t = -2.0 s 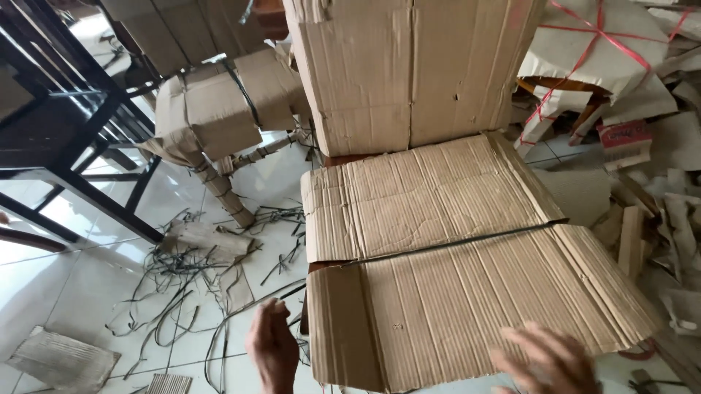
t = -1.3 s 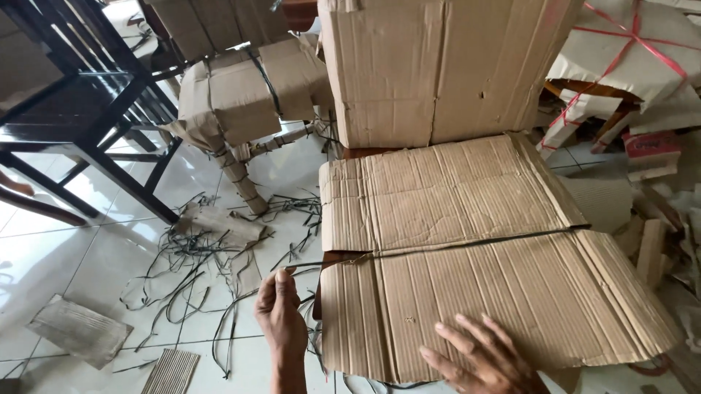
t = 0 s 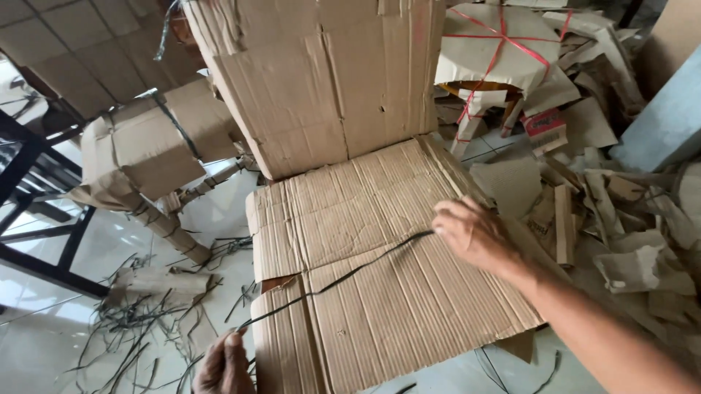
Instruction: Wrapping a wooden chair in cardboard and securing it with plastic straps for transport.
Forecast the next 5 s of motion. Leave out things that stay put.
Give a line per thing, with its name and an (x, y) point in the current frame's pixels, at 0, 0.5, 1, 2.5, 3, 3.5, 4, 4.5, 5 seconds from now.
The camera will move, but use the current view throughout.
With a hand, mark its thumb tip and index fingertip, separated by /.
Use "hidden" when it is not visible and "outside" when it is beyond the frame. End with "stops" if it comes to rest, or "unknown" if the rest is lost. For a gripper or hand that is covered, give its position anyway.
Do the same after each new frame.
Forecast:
black plastic strap: (350, 273) (368, 269) (396, 271) (345, 295) (372, 284) (353, 293) (364, 292) stops
left hand: (233, 338)/(240, 330) (257, 328)/(259, 323) (266, 330)/(271, 329) (214, 334)/(232, 331) (217, 334)/(233, 335) (221, 335)/(238, 336) (182, 337)/(193, 324) (211, 317)/(205, 306) (272, 335)/(268, 338)
right hand: (444, 232)/(436, 228) (462, 229)/(449, 221) (531, 224)/(520, 224) (447, 270)/(455, 257) (509, 223)/(513, 231) (379, 284)/(363, 261) (259, 333)/(253, 331) (240, 327)/(262, 333) (252, 324)/(266, 330)

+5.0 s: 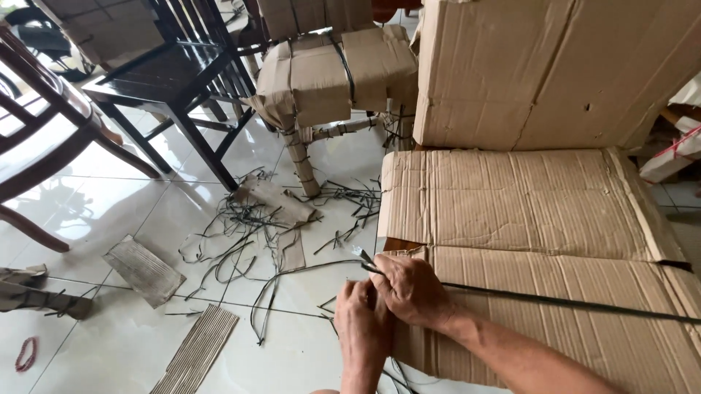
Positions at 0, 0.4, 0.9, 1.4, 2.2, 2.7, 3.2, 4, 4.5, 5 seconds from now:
black plastic strap: (498, 292) (499, 292) (501, 293) (491, 289) (487, 288) (503, 292) (505, 292) (515, 296) (506, 280) (503, 274)
left hand: (384, 288)/(377, 288) (380, 273)/(369, 277) (371, 283)/(361, 301) (376, 271)/(382, 273) (383, 283)/(382, 297) (381, 271)/(386, 284) (377, 264)/(372, 283) (379, 281)/(381, 278) (347, 268)/(350, 270) (384, 269)/(386, 268)
right hand: (377, 270)/(386, 281) (374, 243)/(388, 269) (371, 241)/(388, 266) (374, 257)/(360, 238) (352, 271)/(340, 256) (390, 266)/(401, 274) (388, 268)/(380, 260) (395, 268)/(396, 274) (392, 250)/(402, 260) (394, 251)/(397, 258)

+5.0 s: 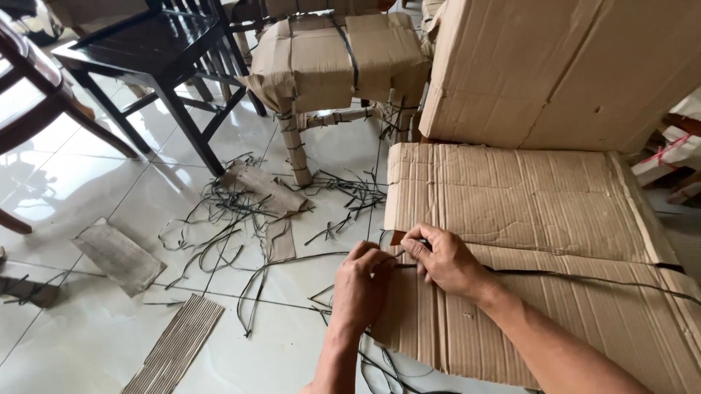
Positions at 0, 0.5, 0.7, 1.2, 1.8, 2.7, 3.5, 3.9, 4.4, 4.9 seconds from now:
black plastic strap: (515, 271) (535, 285) (520, 284) (515, 284) (522, 282) (570, 290) (518, 279) (571, 290) (574, 289) (555, 285)
left hand: (392, 262)/(394, 262) (393, 253)/(396, 252) (391, 269)/(387, 282) (387, 268)/(396, 278) (389, 250)/(394, 271) (383, 263)/(387, 255) (388, 253)/(391, 248) (384, 249)/(372, 240) (401, 266)/(396, 266) (381, 265)/(379, 281)
right hand: (404, 244)/(406, 251) (448, 268)/(438, 279) (391, 250)/(391, 260) (366, 257)/(363, 252) (407, 252)/(407, 254) (403, 263)/(407, 276) (409, 249)/(398, 247) (403, 262)/(410, 277) (397, 257)/(394, 267) (392, 261)/(421, 263)

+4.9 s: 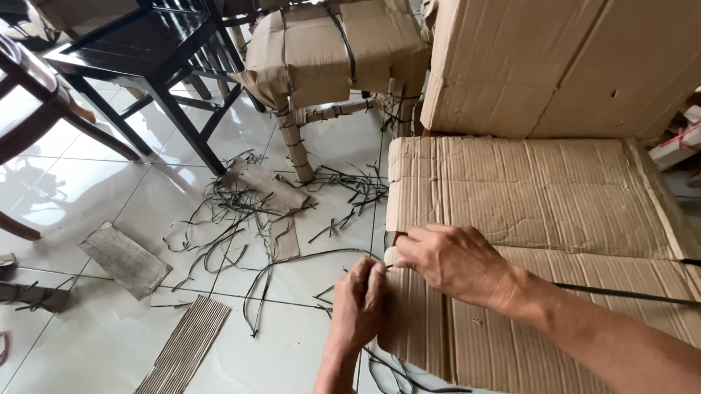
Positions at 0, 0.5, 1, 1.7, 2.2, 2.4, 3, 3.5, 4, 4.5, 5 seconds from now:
black plastic strap: (570, 287) (528, 289) (507, 282) (525, 279) (517, 277) (513, 277) (513, 278) (510, 277) (509, 277) (502, 275) (503, 276)
left hand: (382, 267)/(380, 284) (364, 248)/(378, 264) (362, 260)/(363, 248) (359, 238)/(370, 260) (369, 251)/(374, 256) (383, 260)/(387, 256) (373, 252)/(381, 257) (369, 248)/(360, 242) (373, 268)/(352, 241) (373, 265)/(350, 246) (374, 263)/(380, 255)
right hand: (393, 264)/(423, 264) (414, 262)/(419, 282) (347, 225)/(343, 246) (396, 224)/(407, 255) (388, 224)/(395, 252) (379, 238)/(381, 262) (383, 258)/(384, 254) (377, 267)/(372, 246) (381, 251)/(383, 253) (382, 251)/(375, 250) (376, 252)/(382, 258)

